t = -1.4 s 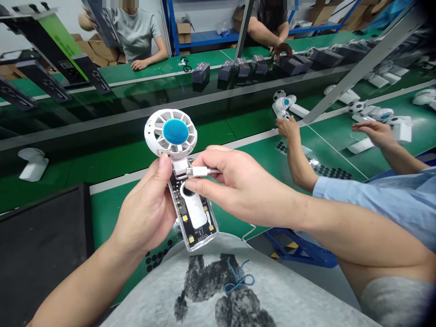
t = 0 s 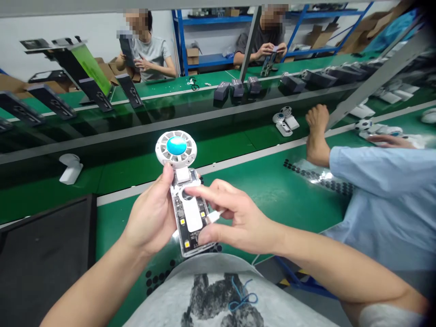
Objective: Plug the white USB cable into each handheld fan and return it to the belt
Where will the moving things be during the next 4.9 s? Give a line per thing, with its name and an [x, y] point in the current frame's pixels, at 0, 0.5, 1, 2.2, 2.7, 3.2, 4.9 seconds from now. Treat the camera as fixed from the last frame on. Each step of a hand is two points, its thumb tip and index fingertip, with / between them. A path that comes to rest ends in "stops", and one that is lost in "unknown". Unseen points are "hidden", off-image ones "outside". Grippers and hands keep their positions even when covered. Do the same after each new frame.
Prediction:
white USB cable: [214, 216] [254, 166] [290, 167] [286, 161] [298, 175] [246, 213] [243, 175]
white handheld fan: [185, 191] [223, 197] [243, 197] [248, 183] [252, 179] [224, 173] [205, 127]
left hand: [173, 165]/[195, 169] [219, 191]/[232, 172] [236, 216]/[249, 186] [244, 208]/[234, 172] [239, 202]/[236, 174] [236, 187]/[220, 164] [171, 131]/[175, 135]
right hand: [194, 239]/[187, 193] [224, 166]/[220, 154] [250, 157]/[247, 135] [264, 151]/[251, 137] [264, 175]/[265, 128] [223, 140]/[217, 152] [239, 156]/[235, 160]

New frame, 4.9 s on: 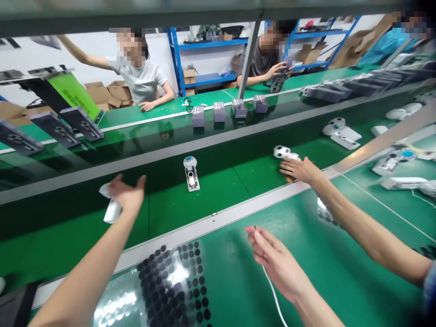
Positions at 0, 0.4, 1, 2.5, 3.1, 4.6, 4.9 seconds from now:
white USB cable: [267, 277] [275, 324] hidden hidden outside outside hidden
white handheld fan: [111, 204] [129, 206] outside outside outside [251, 239] [251, 239]
left hand: [153, 178]/[159, 181] [147, 199]/[146, 200] outside/[201, 313] outside [234, 316]/[224, 286] [93, 284]/[105, 260] unknown
right hand: [255, 232]/[246, 231] [257, 263]/[244, 263] outside outside outside outside unknown

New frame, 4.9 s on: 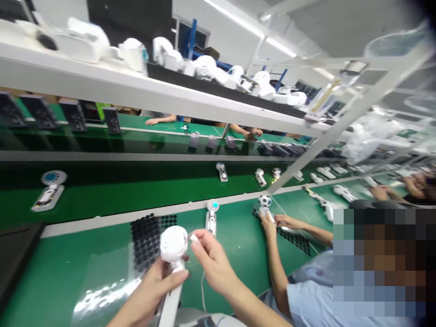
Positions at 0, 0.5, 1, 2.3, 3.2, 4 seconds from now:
white USB cable: [203, 280] [217, 325] outside [219, 270] [195, 260] [196, 295]
white handheld fan: [174, 268] [156, 287] [148, 290] [199, 215] [188, 213] [188, 213]
white handheld fan: [50, 190] [50, 190] [50, 190] [50, 190] [112, 183] [164, 236]
left hand: [183, 264]/[184, 251] [168, 251]/[163, 261] [163, 253]/[168, 241] [206, 214]/[201, 215] [126, 182]/[119, 181] [180, 228]/[178, 226]
right hand: [191, 241]/[189, 240] [200, 268]/[199, 275] [170, 280]/[171, 289] [212, 236]/[211, 245] [184, 223]/[188, 227] [176, 249]/[177, 256]

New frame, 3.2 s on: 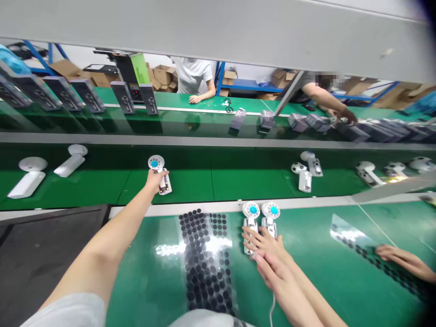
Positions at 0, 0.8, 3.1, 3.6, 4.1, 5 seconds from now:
white USB cable: [273, 304] outside hidden [274, 298] outside outside
white handheld fan: [160, 174] outside hidden [423, 275] stops
white handheld fan: [71, 160] [71, 160] [120, 159] [192, 246] [292, 321] outside
left hand: [171, 171]/[165, 170] [263, 272]/[251, 256] [130, 164]/[129, 164] [194, 216]/[211, 222] [234, 307]/[246, 294] [240, 268]/[239, 270]
right hand: [248, 240]/[251, 243] [257, 300]/[259, 312] unknown

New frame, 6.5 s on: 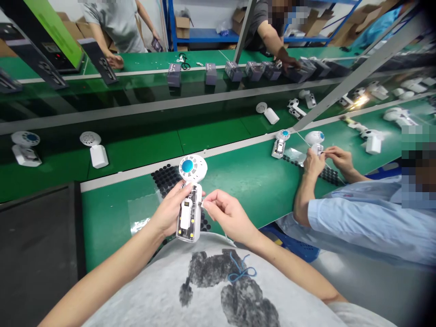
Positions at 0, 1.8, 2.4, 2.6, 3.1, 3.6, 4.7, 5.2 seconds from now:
white USB cable: [204, 205] [242, 204] [236, 198] [230, 201] [230, 227] [232, 235] [254, 216] [230, 188]
white handheld fan: [190, 197] hidden [231, 162] [231, 162] [231, 162] [231, 162] [231, 162] hidden
white handheld fan: [95, 149] [95, 149] [138, 122] [157, 125] [191, 176] [202, 191] [199, 163] [230, 163]
right hand: [204, 203]/[207, 209] [232, 181]/[233, 184] [226, 172]/[225, 179] [217, 174]/[216, 180] [207, 192]/[206, 195] [209, 202]/[209, 205] [244, 190]/[245, 197] [231, 186]/[231, 195]

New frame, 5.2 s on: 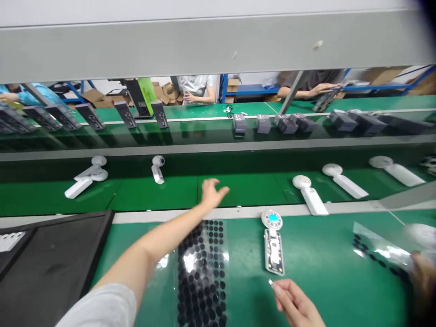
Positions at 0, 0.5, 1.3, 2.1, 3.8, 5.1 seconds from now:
white USB cable: [272, 284] [272, 320] outside outside outside outside
white handheld fan: [158, 169] [170, 169] outside [218, 321] [254, 236] [254, 236]
left hand: [228, 189]/[219, 184] [174, 170]/[175, 169] [216, 253]/[221, 263] [239, 288]/[239, 275] unknown

